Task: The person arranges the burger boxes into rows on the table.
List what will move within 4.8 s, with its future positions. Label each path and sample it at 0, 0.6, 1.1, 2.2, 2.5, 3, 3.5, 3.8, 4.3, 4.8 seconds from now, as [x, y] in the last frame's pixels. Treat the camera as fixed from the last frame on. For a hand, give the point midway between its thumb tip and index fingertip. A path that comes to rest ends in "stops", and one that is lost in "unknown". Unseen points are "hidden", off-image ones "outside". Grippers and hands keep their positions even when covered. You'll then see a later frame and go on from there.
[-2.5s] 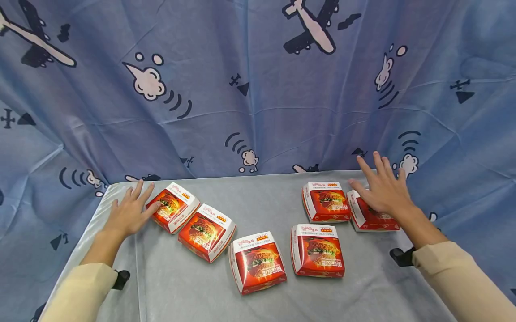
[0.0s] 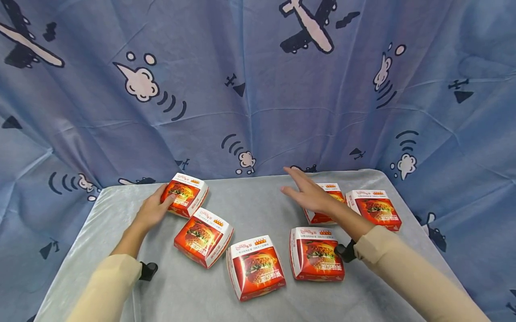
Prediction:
red and white burger box: [185, 195] [192, 192] [198, 192] [211, 190] [212, 190] [215, 190] [219, 191] stops
left hand: [180, 188] [187, 186] [193, 186] [207, 182] [207, 183] [210, 182] [215, 183] [215, 183] [217, 183] [220, 186]

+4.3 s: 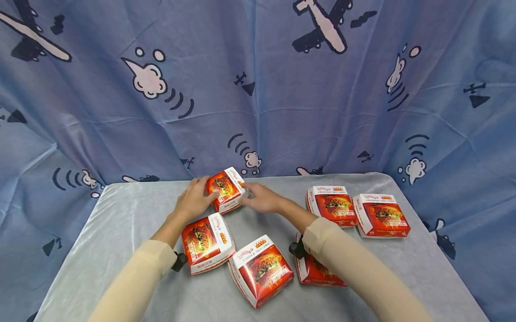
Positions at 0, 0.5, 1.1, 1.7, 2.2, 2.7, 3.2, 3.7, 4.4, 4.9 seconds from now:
left hand: [222, 183] [225, 186] [226, 187] [226, 185] [223, 186] [225, 187] [227, 187] [226, 188] [226, 188] [220, 195]

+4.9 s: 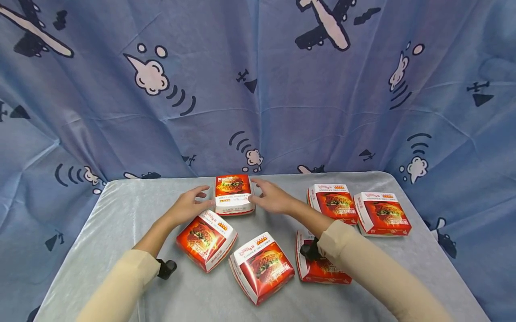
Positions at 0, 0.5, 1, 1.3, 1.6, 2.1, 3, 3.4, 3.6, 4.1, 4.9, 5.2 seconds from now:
red and white burger box: [206, 240] [206, 240] [207, 242] [209, 245] [211, 247] [212, 248] [213, 249] [210, 247] [208, 248] [204, 247] [207, 246] [210, 246]
left hand: [221, 193] [215, 210] [214, 218] [217, 221] [221, 223] [222, 224] [215, 227] [214, 229] [214, 227] [211, 220] [216, 224] [221, 224]
right hand: [258, 187] [248, 205] [243, 224] [241, 230] [239, 233] [237, 232] [236, 234] [238, 231] [236, 226] [235, 234] [235, 232] [233, 228]

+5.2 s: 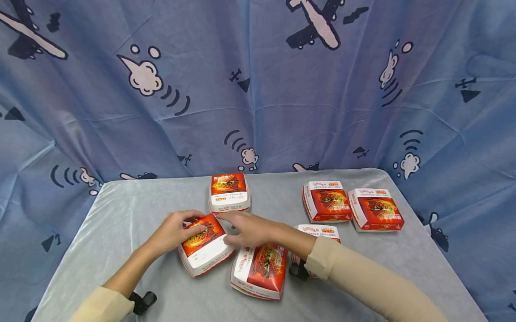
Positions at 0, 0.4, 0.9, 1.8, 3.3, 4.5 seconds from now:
red and white burger box: [206, 244] [208, 246] [209, 245] [217, 244] [227, 243] [228, 243]
red and white burger box: [259, 268] [260, 268] [261, 268] [267, 269] [279, 268] [280, 268]
right hand: [228, 226] [226, 226] [229, 227] [236, 225] [250, 225] [251, 223]

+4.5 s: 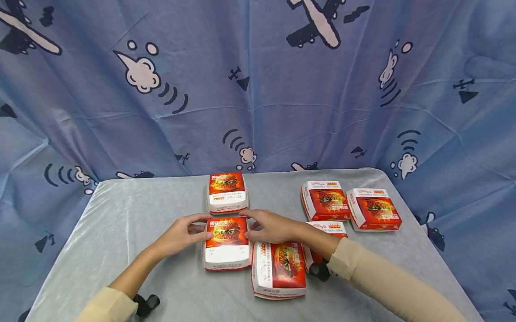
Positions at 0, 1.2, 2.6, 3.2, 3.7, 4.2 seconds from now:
red and white burger box: [279, 268] [279, 267] [288, 267] [291, 263] [292, 260] [292, 258]
red and white burger box: [325, 248] [325, 248] [338, 246] [341, 246] stops
left hand: [222, 225] [274, 276] [285, 273] [287, 272] [289, 269] [290, 248]
right hand: [249, 223] [282, 239] [291, 241] [293, 239] stops

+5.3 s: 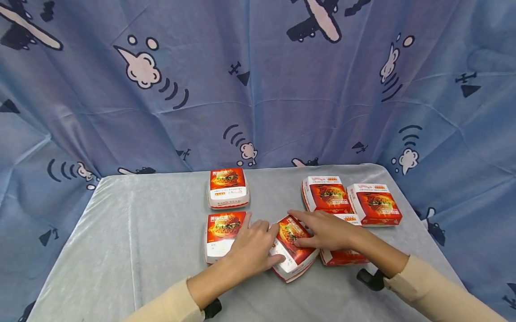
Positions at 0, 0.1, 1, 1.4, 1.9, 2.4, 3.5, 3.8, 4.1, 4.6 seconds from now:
red and white burger box: [292, 248] [292, 248] [289, 242] [289, 241] [290, 240] [291, 240] [289, 234] stops
left hand: [289, 244] [289, 242] [288, 242] [288, 234] [286, 234] [288, 231] [286, 225] stops

